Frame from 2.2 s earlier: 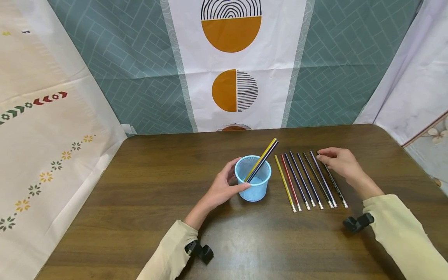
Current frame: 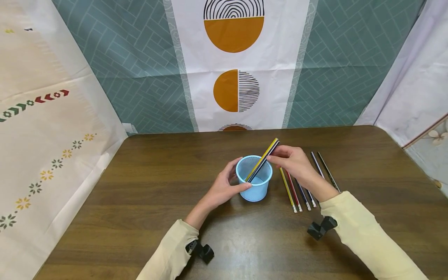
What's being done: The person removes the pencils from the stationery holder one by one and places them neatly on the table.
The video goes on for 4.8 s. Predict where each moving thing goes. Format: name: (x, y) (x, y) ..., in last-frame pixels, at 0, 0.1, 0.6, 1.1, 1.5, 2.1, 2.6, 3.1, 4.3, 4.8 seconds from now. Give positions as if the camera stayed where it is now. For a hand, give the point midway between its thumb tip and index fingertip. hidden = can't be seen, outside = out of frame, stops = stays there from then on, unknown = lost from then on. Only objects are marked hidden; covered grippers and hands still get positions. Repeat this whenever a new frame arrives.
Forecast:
dark blue striped pencil: (262, 165) (262, 165) (265, 164) (272, 158) (275, 154) (278, 148) (284, 142) (290, 148) (310, 156) (318, 159)
right hand: (266, 157) (266, 156) (269, 154) (273, 147) (275, 143) (278, 134) (283, 127) (288, 130) (302, 135) (311, 137)

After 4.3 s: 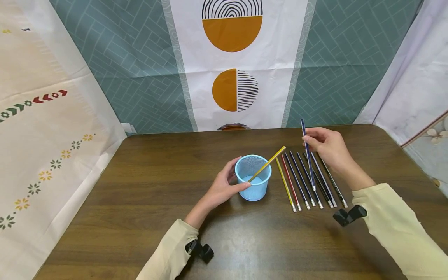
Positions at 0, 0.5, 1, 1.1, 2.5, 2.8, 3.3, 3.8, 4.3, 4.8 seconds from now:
dark blue striped pencil: (309, 156) (317, 158) (327, 162) (327, 163) (340, 176) stops
right hand: (301, 134) (309, 136) (317, 142) (317, 143) (328, 159) (328, 159) (327, 160) (328, 159) (314, 157) (293, 159)

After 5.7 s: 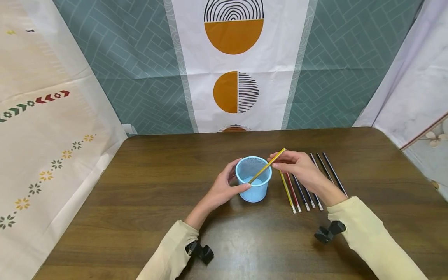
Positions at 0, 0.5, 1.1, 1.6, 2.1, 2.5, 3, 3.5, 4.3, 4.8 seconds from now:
yellow pencil: (265, 168) (266, 167) (266, 167) (266, 165) (268, 161) (270, 157) (279, 147) (287, 145) (292, 156) (297, 164)
right hand: (269, 162) (266, 165) (265, 163) (266, 159) (266, 155) (269, 150) (279, 138) (286, 134) (287, 141) (289, 148)

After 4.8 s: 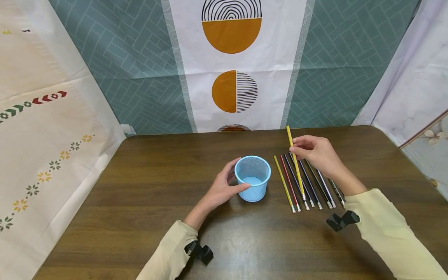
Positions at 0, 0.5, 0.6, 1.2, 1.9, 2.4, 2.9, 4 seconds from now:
yellow pencil: (296, 163) (307, 164) (308, 164) (323, 167) (337, 170) (343, 173) (347, 175) (345, 177)
right hand: (288, 147) (297, 148) (299, 148) (312, 150) (325, 154) (331, 157) (336, 160) (335, 163)

